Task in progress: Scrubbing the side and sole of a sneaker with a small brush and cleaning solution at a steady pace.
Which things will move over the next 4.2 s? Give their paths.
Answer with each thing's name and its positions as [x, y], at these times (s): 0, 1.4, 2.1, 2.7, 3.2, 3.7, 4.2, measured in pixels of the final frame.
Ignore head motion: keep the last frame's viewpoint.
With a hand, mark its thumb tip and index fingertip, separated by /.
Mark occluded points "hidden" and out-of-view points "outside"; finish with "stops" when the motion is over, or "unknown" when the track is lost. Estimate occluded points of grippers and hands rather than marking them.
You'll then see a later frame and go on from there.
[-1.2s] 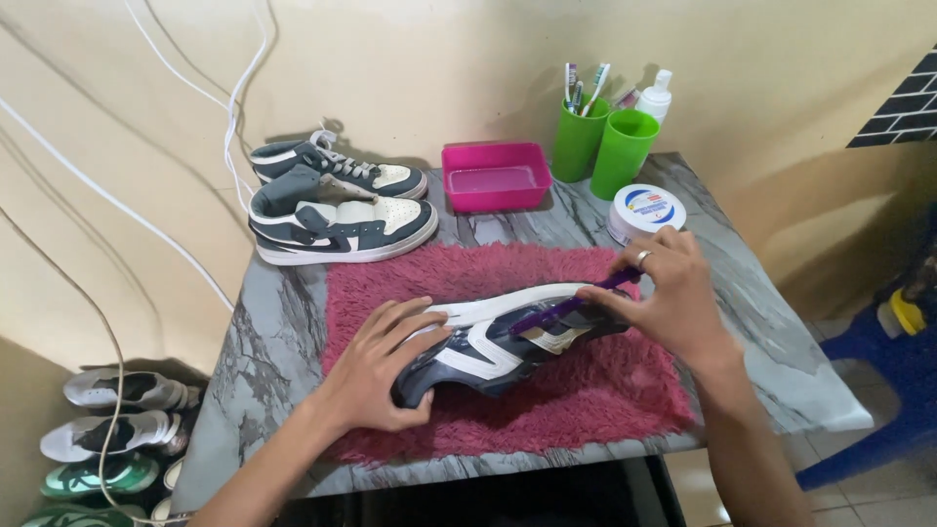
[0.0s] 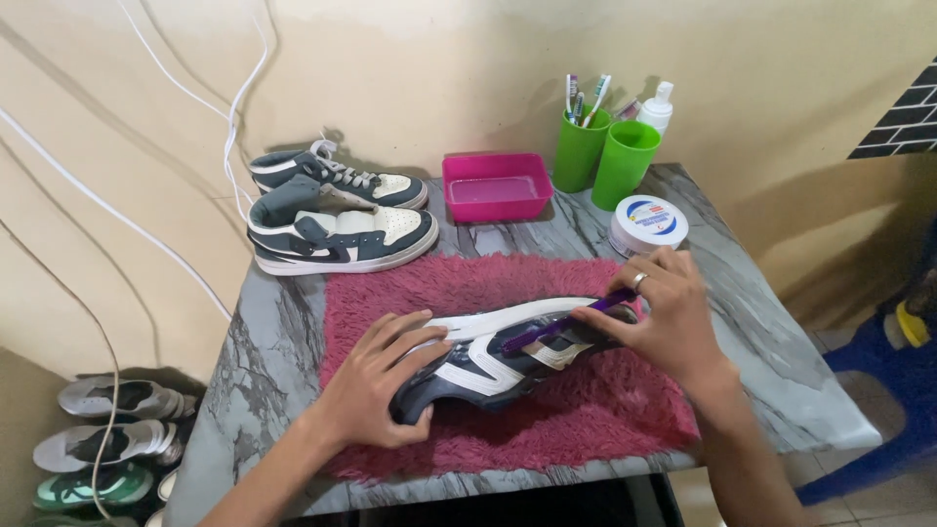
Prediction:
purple toothbrush: [568, 321] [600, 306] [591, 327] [586, 334] [589, 336] [606, 327] [611, 327]
right hand: [578, 315]/[612, 297] [610, 307]/[640, 282] [600, 324]/[628, 297] [593, 330]/[622, 302] [596, 334]/[625, 304] [614, 328]/[638, 295] [616, 324]/[645, 297]

